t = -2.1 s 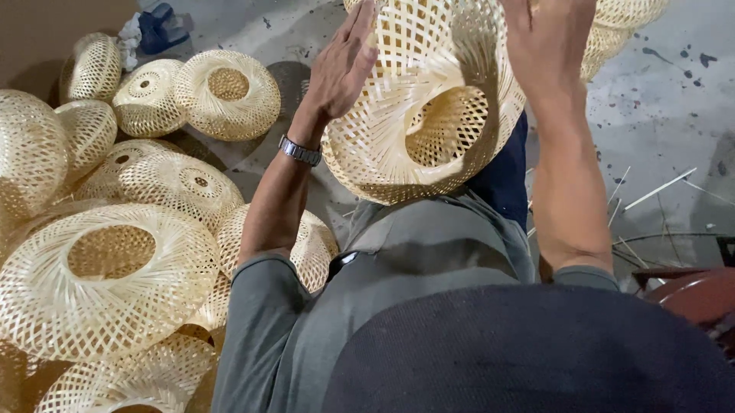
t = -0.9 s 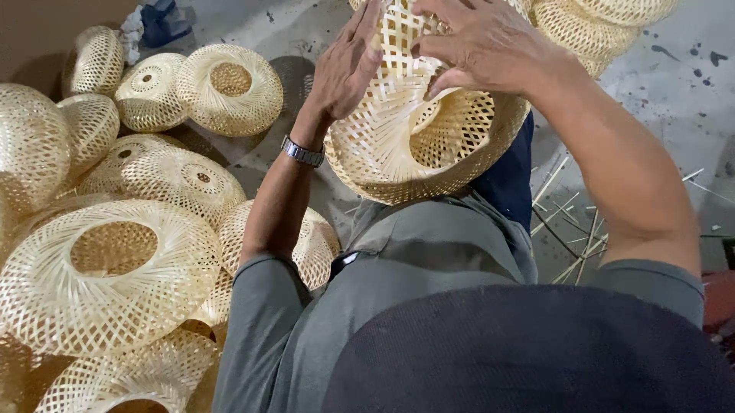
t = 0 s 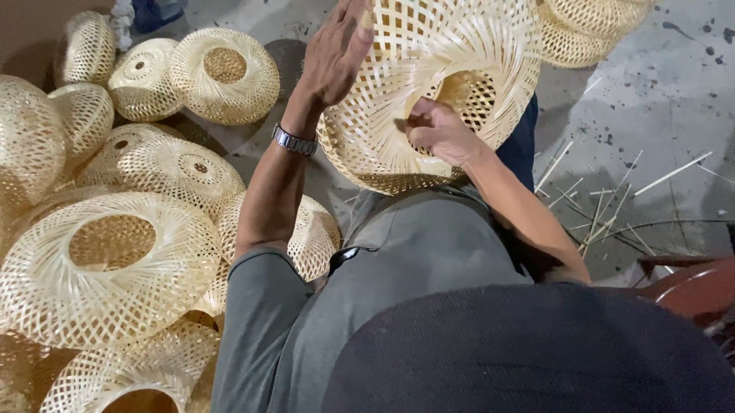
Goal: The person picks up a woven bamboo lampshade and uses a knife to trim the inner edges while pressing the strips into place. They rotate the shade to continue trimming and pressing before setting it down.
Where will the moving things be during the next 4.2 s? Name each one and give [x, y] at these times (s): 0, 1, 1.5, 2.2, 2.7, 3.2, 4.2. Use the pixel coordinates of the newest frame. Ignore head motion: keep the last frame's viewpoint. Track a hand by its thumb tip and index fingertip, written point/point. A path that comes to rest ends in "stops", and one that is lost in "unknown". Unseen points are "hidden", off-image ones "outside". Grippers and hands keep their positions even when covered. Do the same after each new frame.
left hand: [366, 34]/outside [366, 40]/[364, 20] [333, 37]/outside [384, 73]/outside [395, 78]/outside [390, 80]/outside [393, 81]/[415, 12]
right hand: [411, 136]/[403, 114] [403, 129]/[414, 130] [404, 122]/[401, 87] [419, 139]/[417, 98] [411, 144]/[408, 100] [501, 74]/[453, 56] [497, 64]/[471, 49]

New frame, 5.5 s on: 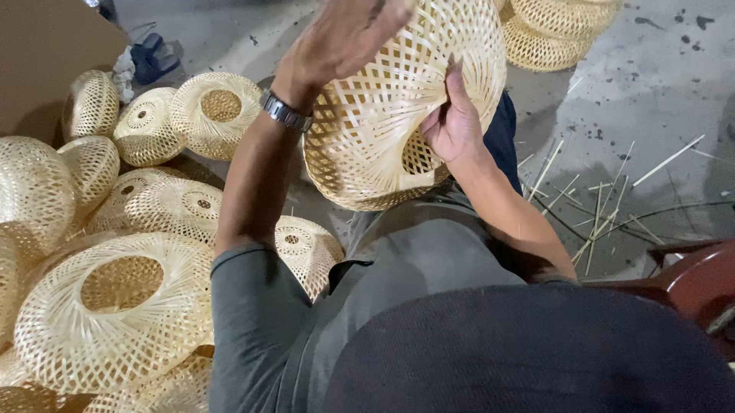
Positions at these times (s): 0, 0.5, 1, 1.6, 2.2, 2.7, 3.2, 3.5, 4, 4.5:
right hand: [458, 72]/[436, 57] [481, 59]/[446, 42] [363, 141]/[353, 127] [368, 138]/[360, 115] [369, 135]/[362, 114] [436, 84]/[411, 85] [437, 79]/[419, 90] [427, 96]/[433, 93] [412, 83]/[417, 89] [371, 96]/[377, 98]

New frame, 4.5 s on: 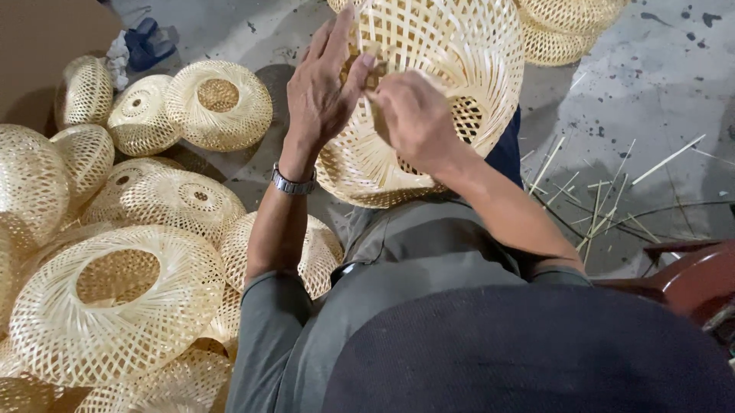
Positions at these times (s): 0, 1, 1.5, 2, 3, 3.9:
left hand: [369, 59]/[344, 7] [378, 65]/[352, 10] [377, 66]/[352, 9] [374, 64]/[347, 9] [376, 66]/[350, 9] [391, 79]/[352, 9]
right hand: [379, 92]/[386, 95] [407, 74]/[403, 54] [419, 92]/[421, 79] [561, 3]/[565, 15] [442, 89]/[421, 92] [469, 73]/[436, 67]

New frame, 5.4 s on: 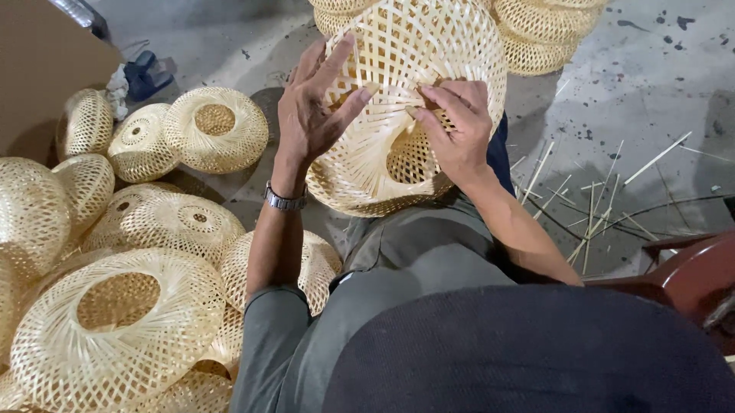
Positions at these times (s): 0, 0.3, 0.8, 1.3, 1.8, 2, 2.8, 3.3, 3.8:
left hand: [370, 95]/[346, 38] [369, 96]/[345, 39] [369, 87]/[337, 16] [336, 53]/[344, 9] [334, 64]/[336, 25] [336, 64]/[338, 29] [351, 71]/[335, 14] [337, 47]/[338, 25] [332, 65]/[339, 21]
right hand: [417, 114]/[427, 88] [416, 113]/[428, 88] [367, 168]/[369, 163] [395, 121]/[382, 114] [394, 115]/[380, 94] [391, 117]/[379, 95] [391, 113]/[373, 95] [411, 99]/[384, 98] [387, 120]/[388, 116]

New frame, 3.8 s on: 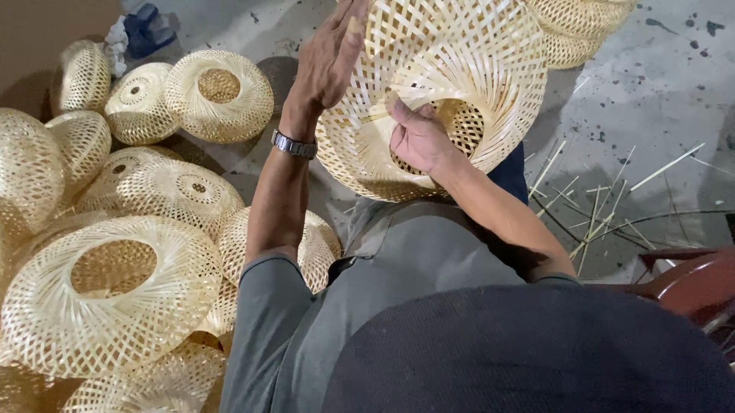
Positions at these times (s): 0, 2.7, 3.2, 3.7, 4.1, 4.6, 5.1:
woven bamboo lampshade: [431, 89] [410, 89] [405, 90] [407, 89] [411, 88] [397, 94] [410, 90]
right hand: [404, 104]/[405, 100] [419, 79]/[405, 72] [416, 83]/[401, 72] [416, 82]/[406, 75] [411, 86]/[401, 78] [420, 79]/[405, 69] [425, 77]/[401, 68]

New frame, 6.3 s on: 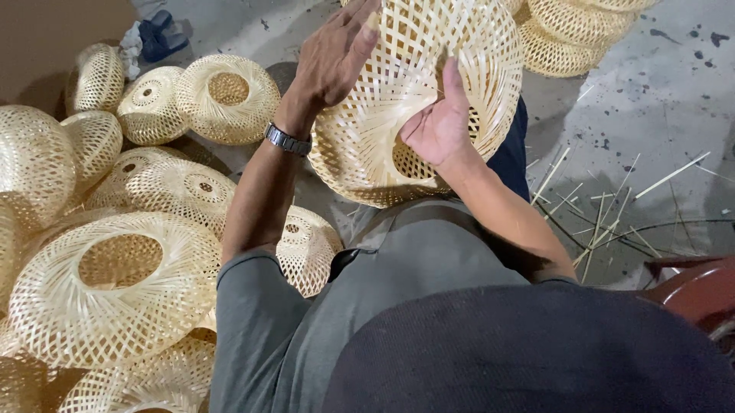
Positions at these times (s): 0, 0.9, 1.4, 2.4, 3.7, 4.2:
woven bamboo lampshade: [416, 92] [414, 92] [414, 93] [412, 91] [442, 81] [454, 90]
left hand: [369, 38]/[373, 5] [369, 43]/outside [370, 37]/outside [363, 8]/[363, 5] unknown
right hand: [444, 61]/[405, 53] [420, 86]/[409, 76] [423, 86]/[411, 79] [422, 86]/[407, 75] [450, 61]/[433, 58] [414, 81]/[415, 83]

